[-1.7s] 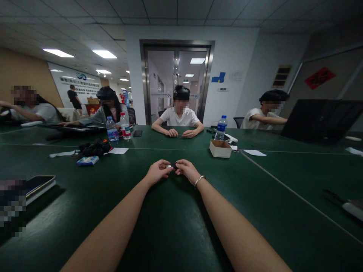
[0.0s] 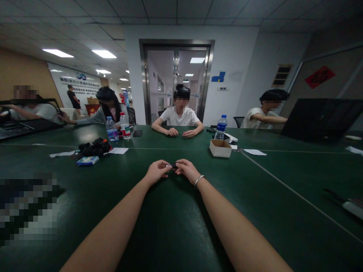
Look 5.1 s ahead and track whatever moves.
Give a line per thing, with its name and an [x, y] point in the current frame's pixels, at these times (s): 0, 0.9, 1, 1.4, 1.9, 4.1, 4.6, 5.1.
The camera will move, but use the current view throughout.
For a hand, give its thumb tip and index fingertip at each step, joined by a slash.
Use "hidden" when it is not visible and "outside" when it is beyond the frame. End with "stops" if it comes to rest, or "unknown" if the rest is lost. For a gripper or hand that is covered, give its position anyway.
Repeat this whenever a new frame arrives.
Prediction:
small black connector with silver metal end: [172, 166] [173, 166] [173, 166] [172, 166] [172, 167] hidden hidden outside
small black connector with silver metal end: hidden hidden hidden hidden hidden [304, 224] [198, 167] [186, 163]
right hand: [176, 164]/[176, 163] [176, 164]/[176, 163] [176, 164]/[176, 163] [176, 164]/[176, 163] [175, 164]/[176, 163] [284, 220]/[278, 215] [194, 173]/[194, 170] [181, 166]/[182, 163]

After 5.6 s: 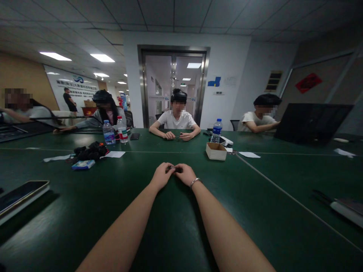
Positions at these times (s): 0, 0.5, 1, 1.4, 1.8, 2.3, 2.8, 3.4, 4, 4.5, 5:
right hand: [175, 174]/[173, 170] [174, 173]/[172, 167] [173, 170]/[175, 165] [175, 166]/[178, 165] [176, 168]/[177, 163] [176, 166]/[176, 167] [175, 167]/[176, 166] stops

